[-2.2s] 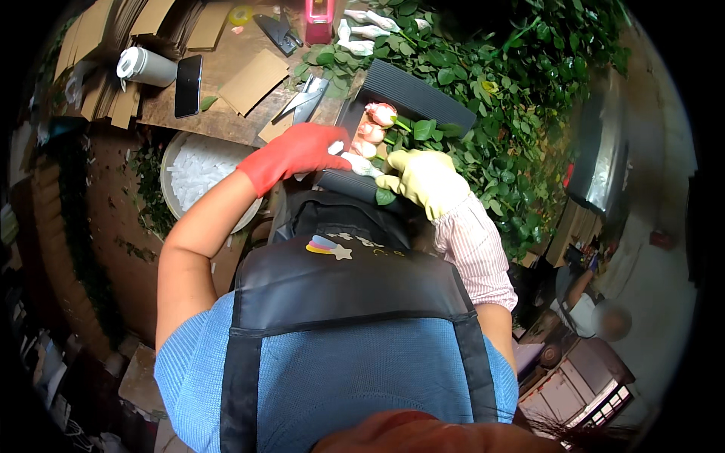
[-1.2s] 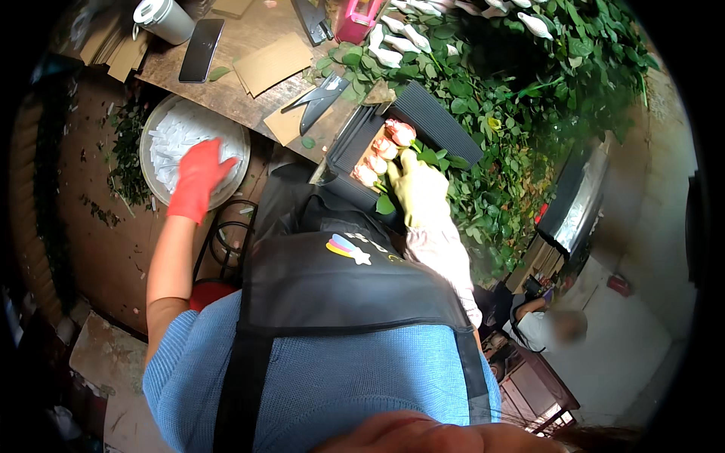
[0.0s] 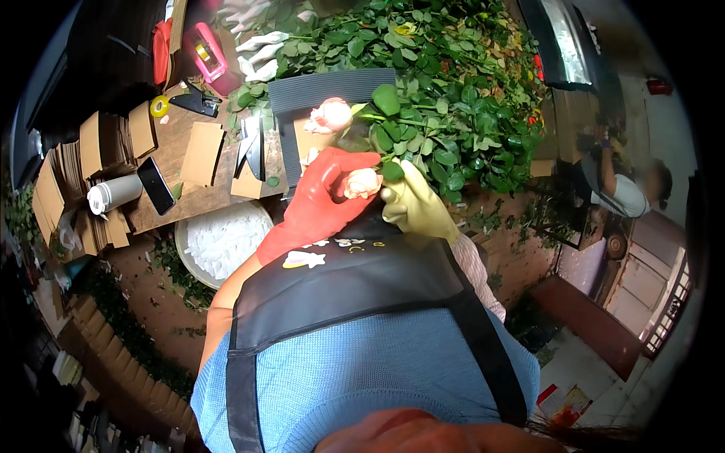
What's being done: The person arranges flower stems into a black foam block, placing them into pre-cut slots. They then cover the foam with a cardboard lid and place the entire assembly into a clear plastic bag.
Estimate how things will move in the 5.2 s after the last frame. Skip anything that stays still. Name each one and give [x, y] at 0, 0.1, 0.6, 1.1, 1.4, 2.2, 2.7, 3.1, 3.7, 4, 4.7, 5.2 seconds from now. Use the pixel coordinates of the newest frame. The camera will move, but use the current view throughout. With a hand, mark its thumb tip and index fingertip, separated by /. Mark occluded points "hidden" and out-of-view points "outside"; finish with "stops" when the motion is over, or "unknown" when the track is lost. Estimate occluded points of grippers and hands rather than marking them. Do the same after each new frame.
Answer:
pink rose with leafy stem: [362, 183] [364, 189] [334, 200] [348, 186] [377, 160] [346, 79] outside outside outside stops
pink rose with leafy stem: [332, 114] [332, 114] [326, 125] [318, 139] [351, 53] [427, 151] [395, 224] [393, 231] [267, 122] [280, 126] [327, 115] [321, 130]
pink rose with leafy stem: hidden hidden hidden [336, 168] [493, 65] hidden hidden hidden hidden hidden [308, 146] [319, 148]
left hand: [367, 195]/[370, 164] [370, 201]/[375, 167] [345, 153]/[376, 105] [382, 110]/[391, 115] [511, 26]/[513, 46] [495, 194]/[500, 159] [450, 239]/[466, 202] [454, 247]/[474, 207] [315, 128]/[309, 104] [320, 130]/[314, 105] [329, 148]/[308, 84] [331, 160]/[318, 92]
right hand: [400, 176]/[377, 170] [390, 179]/[374, 168] [382, 156]/[371, 161] [401, 147]/[385, 146] [432, 134]/[420, 134] [378, 111]/[362, 103] [387, 7]/[360, 2] [351, 6]/outside [463, 156]/[453, 124] [441, 77]/[421, 48] [499, 135]/[483, 111] [478, 144]/[465, 123]

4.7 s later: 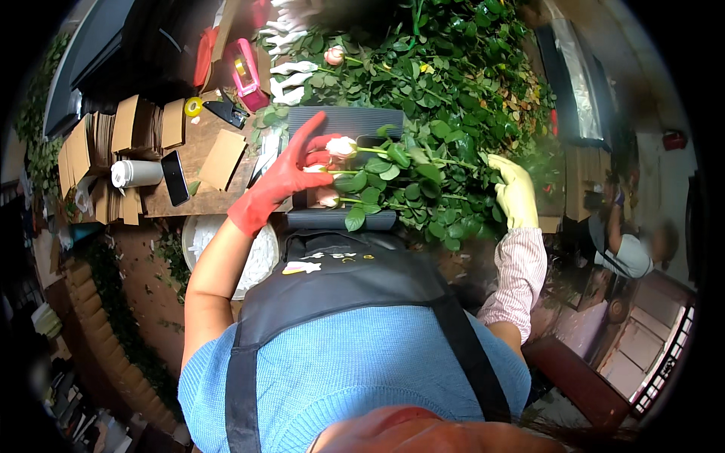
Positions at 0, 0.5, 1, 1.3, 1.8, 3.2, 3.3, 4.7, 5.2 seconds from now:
pink rose with leafy stem: [334, 54] [334, 54] [334, 54] [334, 54] [334, 54] [291, 92] hidden hidden hidden
pink rose with leafy stem: [341, 147] [335, 161] [352, 186] [327, 186] [343, 141] hidden hidden hidden hidden
left hand: [334, 177]/[326, 115] [336, 189]/[334, 124] [334, 188]/[339, 180] [323, 190]/[323, 156] [317, 183]/[324, 166] [343, 176]/[336, 148] [356, 169]/[322, 116] [273, 202]/[286, 191] [325, 203]/[332, 183]
right hand: [501, 186]/[488, 161] [481, 194]/[471, 172] [515, 199]/[508, 177] [479, 199]/[468, 184] [503, 186]/[490, 158] [511, 72]/[496, 56] [442, 68]/[410, 53] [384, 112]/[378, 100] outside

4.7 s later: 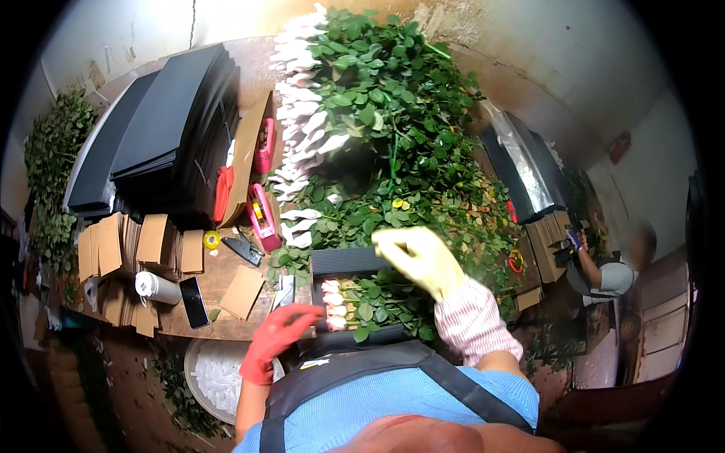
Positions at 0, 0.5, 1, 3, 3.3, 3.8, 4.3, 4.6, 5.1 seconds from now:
leafy rose with white sleeve: [333, 144] [336, 154] [313, 305] [249, 359] [186, 364] hidden hidden hidden hidden
left hand: [306, 322]/[313, 314] [349, 318]/[351, 304] [342, 301]/[322, 264] [228, 378]/[226, 376] [184, 387]/[192, 384] [338, 313]/[304, 254] [399, 295]/[398, 272] [355, 307]/[358, 291] [345, 311]/[339, 285]
right hand: [386, 246]/[380, 239] [386, 130]/[376, 112] [406, 262]/[383, 255] [337, 266]/[308, 255] [345, 257]/[316, 247] [343, 288]/[316, 265] [358, 213]/[342, 202] [351, 75]/[351, 65] [377, 100]/[372, 80]

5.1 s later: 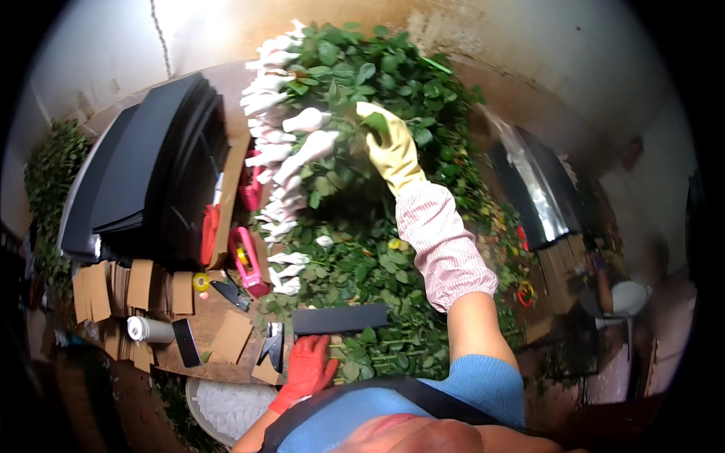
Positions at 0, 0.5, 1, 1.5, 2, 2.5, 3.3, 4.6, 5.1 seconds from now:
leafy rose with white sleeve: [312, 151] [261, 232] [226, 316] [243, 304] [260, 306] [314, 309] [320, 341] [318, 343] [324, 323]
leafy rose with white sleeve: [306, 120] [289, 168] [265, 222] [245, 273] hidden hidden hidden hidden hidden
left hand: [335, 363]/[328, 337] [330, 357]/[322, 331] [288, 345]/[272, 307] [275, 288]/[264, 266] [280, 291]/[280, 280] [287, 306]/[315, 299] [284, 385]/[287, 375] [332, 370]/[312, 337] [331, 367]/[319, 346]
right hand: [362, 131]/[354, 107] [317, 197]/[318, 192] [291, 276]/[279, 272] [381, 250]/[362, 225] [425, 261]/[399, 249] [469, 310]/[445, 299] [437, 337]/[429, 314] [339, 369]/[341, 362] [343, 358]/[343, 355]

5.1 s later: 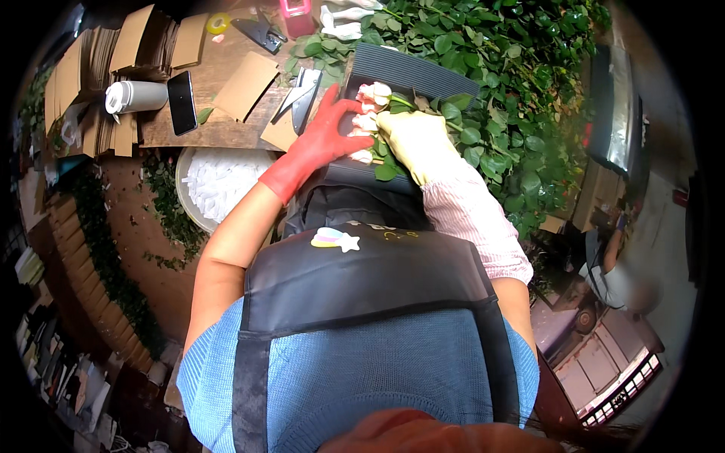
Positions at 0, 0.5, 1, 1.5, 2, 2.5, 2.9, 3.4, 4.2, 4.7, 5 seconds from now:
black corrugated wrapper: [402, 111] [402, 111] [402, 111] [402, 111] [402, 111] [402, 111] [402, 111] [402, 111] [394, 125] [393, 116] [402, 113]
brown cardboard piece: [246, 85] [246, 85] [246, 85] [246, 85] [246, 85] [250, 82] [237, 70] [399, 131] [378, 138] [388, 110] [378, 99]
brown cardboard piece: hidden hidden hidden hidden hidden hidden [249, 78] [273, 83] [244, 70] stops
left hand: [369, 143]/[359, 113] [372, 125]/[346, 101] [376, 120]/[370, 101] [377, 115]/[369, 102] [379, 119]/[368, 105] [259, 101]/[236, 76] [238, 87]/[230, 80] [268, 88]/[251, 79] [368, 155]/[384, 98] [376, 121]/[382, 100] [366, 153]/[390, 137]
right hand: [389, 134]/[391, 131] [388, 112]/[393, 107] [389, 123]/[393, 116] [409, 122]/[400, 102] [395, 118]/[385, 96] [422, 123]/[417, 90] [421, 134]/[418, 104] [403, 138]/[405, 143] [413, 198]/[413, 201] [399, 129]/[403, 123] [404, 117]/[406, 112]

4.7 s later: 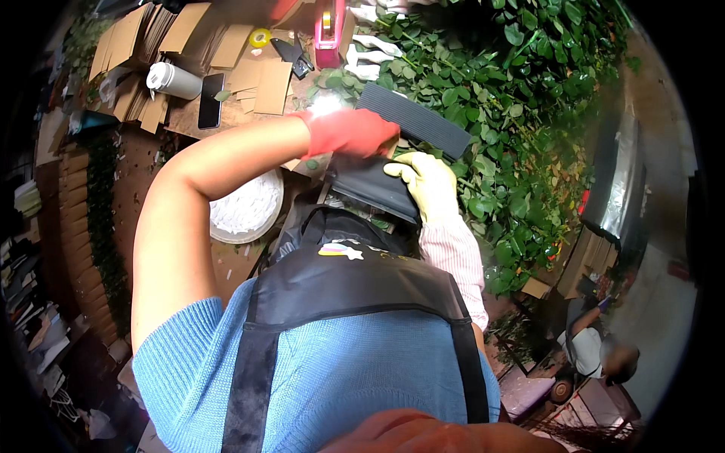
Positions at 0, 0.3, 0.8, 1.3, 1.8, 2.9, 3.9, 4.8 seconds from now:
black corrugated wrapper: [391, 156] [400, 155] [393, 158] [393, 158] [391, 160] [394, 159] [394, 161] [396, 171]
silver and black stapler: [323, 106] [323, 106] [323, 106] [323, 106] [326, 113] [316, 153] [355, 115] [451, 193]
left hand: [374, 157]/[384, 140] [359, 184]/[383, 174] [369, 183]/[377, 172] [352, 156]/[346, 157] [322, 145]/[315, 101] [302, 164]/[309, 146] [346, 102]/[349, 98] [372, 200]/[419, 155]
right hand: [394, 169]/[399, 164] [400, 158]/[404, 155] [392, 156]/[389, 149] [394, 161]/[390, 143] [399, 178]/[396, 148] [404, 176]/[399, 145] [406, 179]/[399, 146] [426, 214]/[442, 188]

